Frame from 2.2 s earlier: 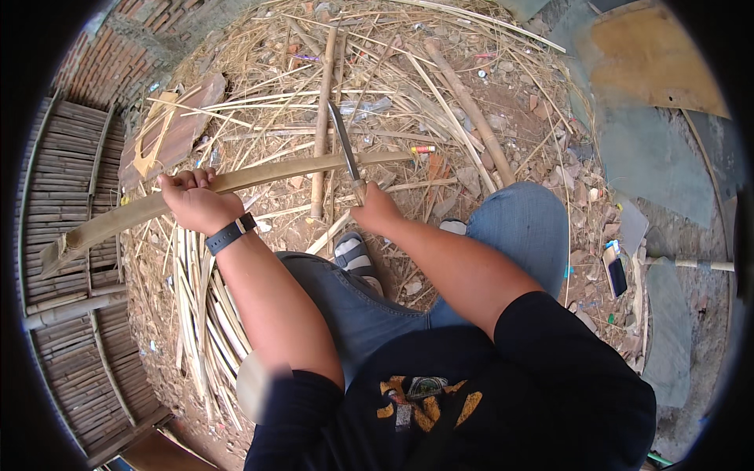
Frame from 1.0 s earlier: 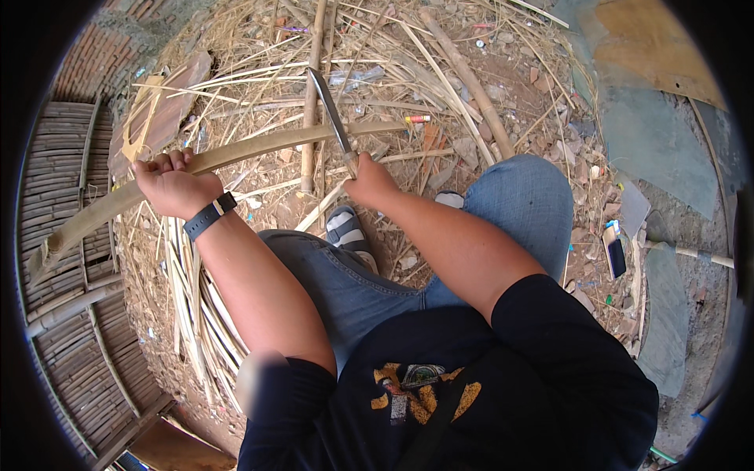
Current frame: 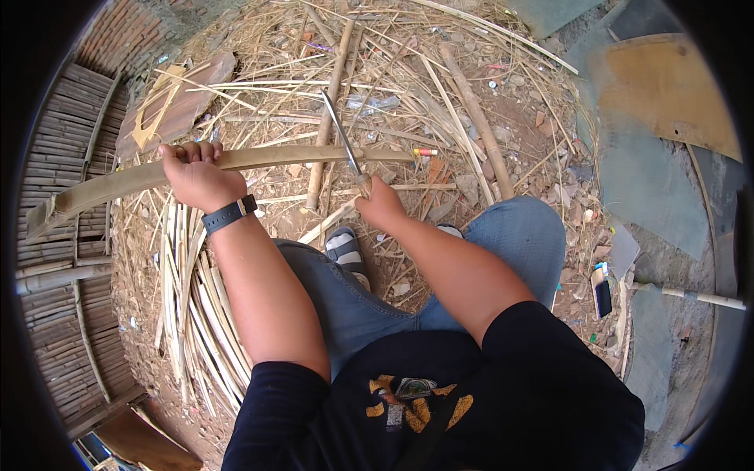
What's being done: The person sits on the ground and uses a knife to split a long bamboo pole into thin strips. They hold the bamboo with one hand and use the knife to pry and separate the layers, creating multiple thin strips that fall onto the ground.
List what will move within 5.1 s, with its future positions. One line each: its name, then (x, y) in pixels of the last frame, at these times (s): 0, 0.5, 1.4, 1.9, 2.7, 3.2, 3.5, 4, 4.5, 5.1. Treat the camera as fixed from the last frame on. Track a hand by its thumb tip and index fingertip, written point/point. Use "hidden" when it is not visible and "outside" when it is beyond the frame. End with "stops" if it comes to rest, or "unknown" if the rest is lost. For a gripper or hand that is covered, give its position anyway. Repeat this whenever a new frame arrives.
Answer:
long knife with wooden handle: (344, 139) (314, 148) (299, 156) (311, 154) (303, 154) (301, 154) (307, 154) stops
right hand: (359, 201)/(370, 190) (344, 205)/(355, 186) (352, 216)/(356, 196) stops

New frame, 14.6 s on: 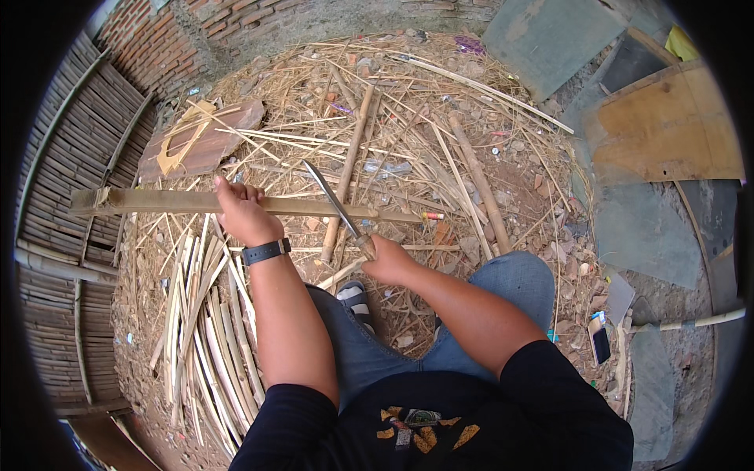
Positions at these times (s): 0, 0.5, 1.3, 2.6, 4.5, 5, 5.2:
long knife with wooden handle: (338, 206) (341, 204) (337, 207) (339, 204) (348, 205) (355, 205) (357, 206)

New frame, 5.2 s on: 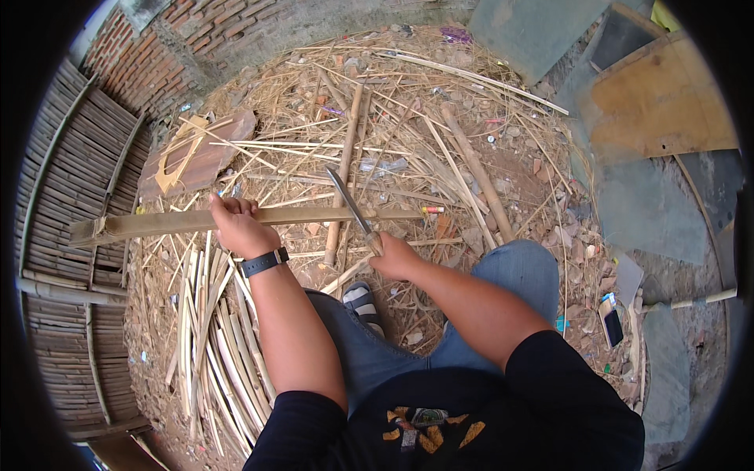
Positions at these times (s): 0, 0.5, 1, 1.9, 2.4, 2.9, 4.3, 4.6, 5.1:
long knife with wooden handle: (353, 207) (353, 207) (331, 210) (341, 210) (319, 213) (321, 210) (322, 211) (331, 210) (330, 210)
right hand: (373, 260)/(382, 243) (373, 261)/(383, 245) (373, 261)/(374, 241) (373, 260)/(375, 244) (364, 267)/(365, 251) (367, 265)/(368, 250) (362, 268)/(363, 251) (364, 267)/(367, 249) (365, 266)/(369, 251)

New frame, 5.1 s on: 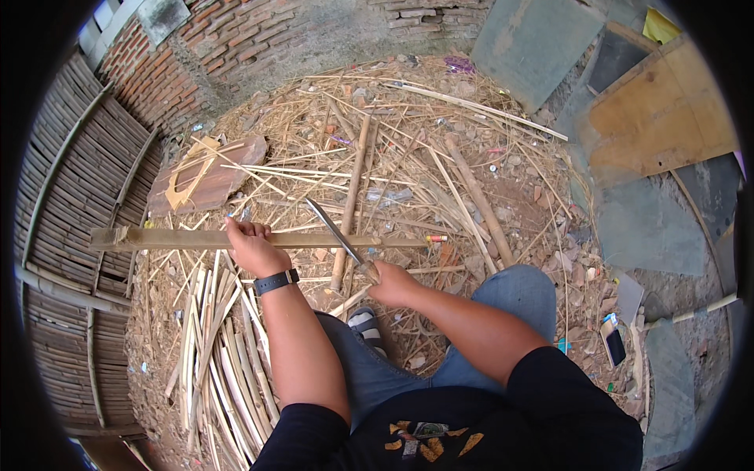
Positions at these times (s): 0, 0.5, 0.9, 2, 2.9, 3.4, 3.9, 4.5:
long knife with wooden handle: (339, 237) (338, 236) (337, 237) (350, 235) (362, 236) (362, 235) (365, 236) (367, 238)

